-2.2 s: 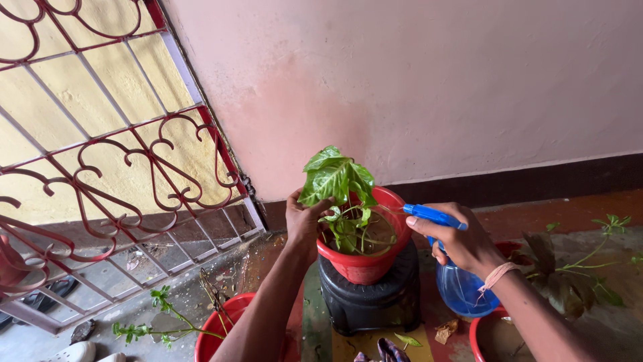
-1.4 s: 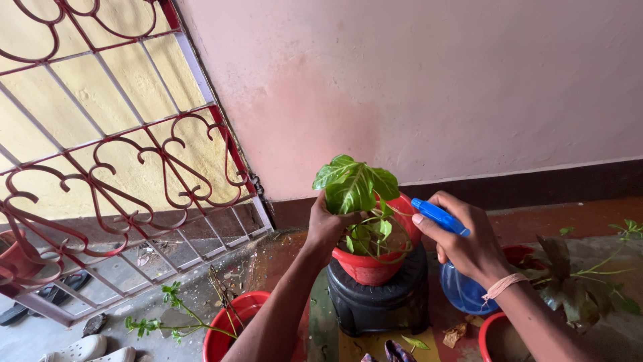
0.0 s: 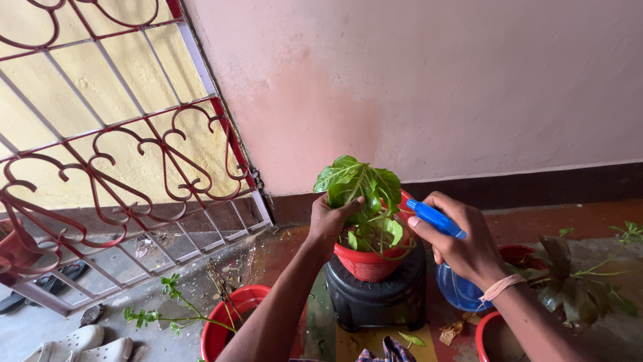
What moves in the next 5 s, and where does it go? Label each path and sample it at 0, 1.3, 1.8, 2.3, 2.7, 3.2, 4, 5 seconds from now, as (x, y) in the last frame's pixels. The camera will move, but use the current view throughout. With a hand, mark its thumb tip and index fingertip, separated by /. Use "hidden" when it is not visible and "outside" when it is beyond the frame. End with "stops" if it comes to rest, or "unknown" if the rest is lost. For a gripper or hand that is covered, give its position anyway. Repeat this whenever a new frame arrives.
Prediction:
blue spray bottle: (455, 267) (460, 272) (457, 271) (457, 272) (456, 271) (460, 273) (462, 280) (484, 282)
broad-leaved green vine plant: (363, 201) (361, 200) (361, 200) (360, 202) (360, 200) (364, 201) (355, 197) (336, 189)
left hand: (362, 199)/(359, 199) (355, 201)/(353, 197) (353, 201)/(352, 196) (353, 202)/(352, 199) (359, 199)/(355, 196) (362, 201)/(358, 200) (362, 213)/(349, 185) (319, 192)/(349, 209)
right hand: (412, 219)/(424, 231) (411, 221)/(424, 234) (412, 221)/(425, 234) (411, 223)/(424, 236) (410, 222)/(423, 234) (413, 220)/(423, 233) (404, 227)/(419, 239) (429, 231)/(448, 243)

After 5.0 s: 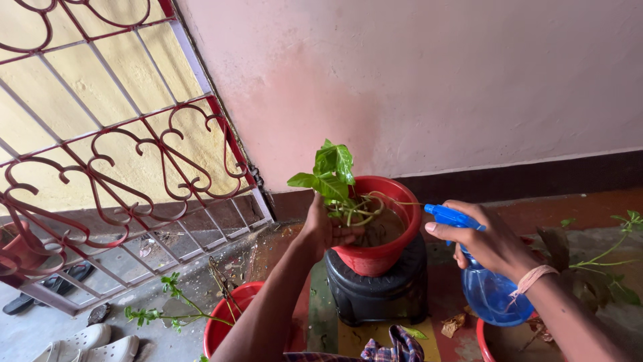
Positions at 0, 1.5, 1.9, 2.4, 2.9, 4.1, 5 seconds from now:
blue spray bottle: (483, 274) (462, 281) (457, 280) (454, 276) (473, 269) (478, 269) (472, 264)
broad-leaved green vine plant: (335, 185) (334, 175) (337, 172) (340, 172) (345, 181) (354, 191) (353, 204)
left hand: (318, 188)/(349, 204) (294, 182)/(324, 179) (295, 180)/(328, 177) (300, 179)/(330, 177) (336, 186)/(347, 190) (342, 194)/(348, 184) (338, 209)/(326, 174)
right hand: (427, 224)/(447, 235) (406, 232)/(414, 249) (401, 228)/(409, 245) (406, 222)/(410, 237) (426, 208)/(436, 232) (430, 208)/(437, 232) (431, 206)/(438, 228)

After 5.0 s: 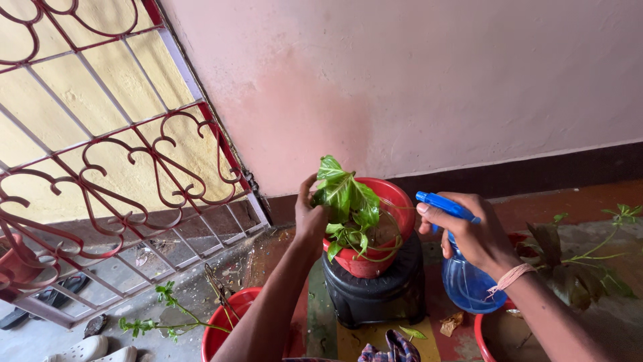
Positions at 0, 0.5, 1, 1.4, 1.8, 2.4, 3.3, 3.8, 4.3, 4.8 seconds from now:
blue spray bottle: (465, 263) (465, 261) (468, 263) (468, 265) (470, 268) (462, 270) (493, 265) (498, 264) (493, 267) (461, 248)
broad-leaved green vine plant: (347, 206) (354, 209) (368, 210) (369, 208) (351, 199) (347, 200) (348, 200) (341, 198) stops
left hand: (332, 212)/(319, 177) (350, 199)/(347, 195) (360, 212)/(352, 185) (363, 215)/(357, 184) (344, 195)/(326, 180) (302, 185)/(332, 185) (336, 202)/(338, 206) (329, 214)/(318, 207) (335, 232)/(313, 228) (334, 229)/(325, 233)
right hand: (423, 207)/(431, 229) (423, 207)/(430, 228) (419, 207)/(431, 231) (419, 207)/(429, 230) (416, 211)/(425, 232) (405, 226)/(415, 244) (431, 204)/(453, 235) (438, 204)/(461, 235) (435, 209)/(448, 230) (434, 210)/(435, 216)

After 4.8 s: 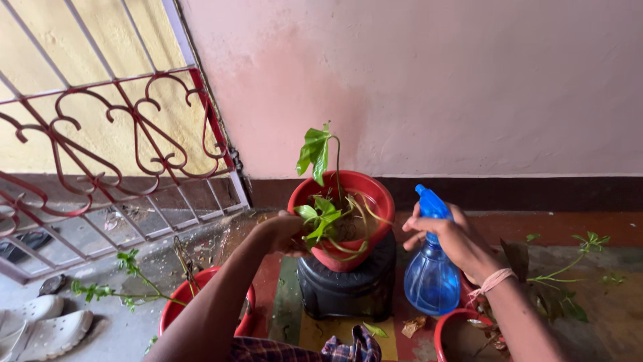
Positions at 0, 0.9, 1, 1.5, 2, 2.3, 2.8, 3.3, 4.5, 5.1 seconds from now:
blue spray bottle: (432, 256) (462, 276) (457, 274) (447, 272) (450, 268) (453, 271) (441, 275) (455, 276) (457, 279) (440, 279)
broad-leaved green vine plant: (323, 196) (321, 199) (324, 196) (325, 183) stops
left hand: (312, 221)/(302, 224) (313, 169)/(324, 176) (328, 174)/(335, 181) (341, 164)/(357, 177) (348, 181)/(355, 187) (332, 163)/(360, 171) (316, 160)/(355, 165) (345, 192)/(342, 192) (345, 197)/(356, 199) (327, 166)/(356, 180)
right hand: (412, 215)/(412, 221) (417, 204)/(429, 243) (416, 202)/(421, 240) (409, 202)/(413, 240) (412, 196)/(415, 235) (418, 196)/(422, 241) (400, 205)/(411, 252) (401, 205)/(416, 247) (411, 205)/(424, 248) (395, 209)/(406, 250)

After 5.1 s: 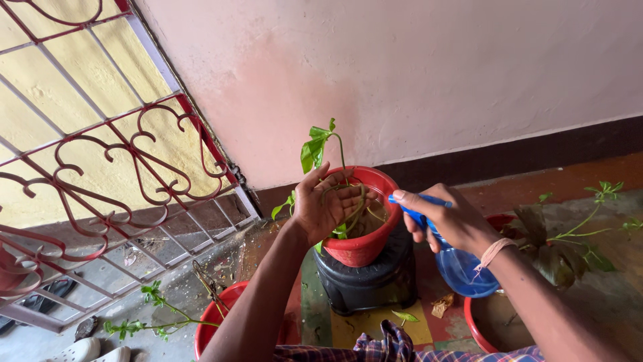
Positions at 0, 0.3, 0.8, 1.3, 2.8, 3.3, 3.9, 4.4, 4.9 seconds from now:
left hand: (325, 162)/(357, 171) (320, 160)/(358, 170) (331, 164)/(355, 174) (354, 185)/(347, 180) (319, 192)/(316, 181) (317, 185)/(323, 191) (320, 186)/(328, 195) (321, 188)/(331, 196) (323, 191)/(330, 193)
right hand: (399, 192)/(418, 231) (394, 196)/(416, 235) (397, 191)/(421, 230) (403, 188)/(427, 227) (406, 185)/(424, 226) (406, 184)/(426, 226) (414, 175)/(422, 216) (413, 175)/(422, 219) (406, 178)/(416, 225)

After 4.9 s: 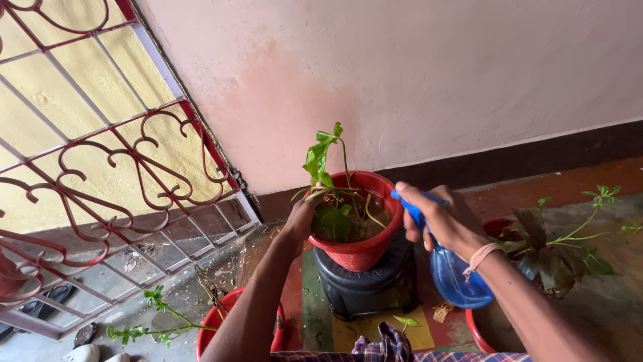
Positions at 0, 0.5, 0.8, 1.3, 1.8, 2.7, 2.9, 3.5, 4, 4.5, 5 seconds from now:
left hand: (322, 195)/(330, 197) (322, 193)/(329, 198) (322, 194)/(330, 199) (323, 197)/(310, 183) (319, 198)/(316, 189) (323, 198)/(324, 195) (323, 198)/(323, 194) (322, 198)/(323, 194) (321, 200)/(321, 195) (329, 198)/(328, 195) (316, 212)/(321, 192)
right hand: (403, 182)/(413, 228) (403, 182)/(415, 225) (410, 178)/(418, 222) (407, 213)/(415, 226) (399, 210)/(419, 229) (405, 205)/(411, 218) (403, 206)/(418, 224) (402, 205)/(409, 220) (408, 206)/(416, 221) (410, 205)/(418, 211) (408, 203)/(421, 212)

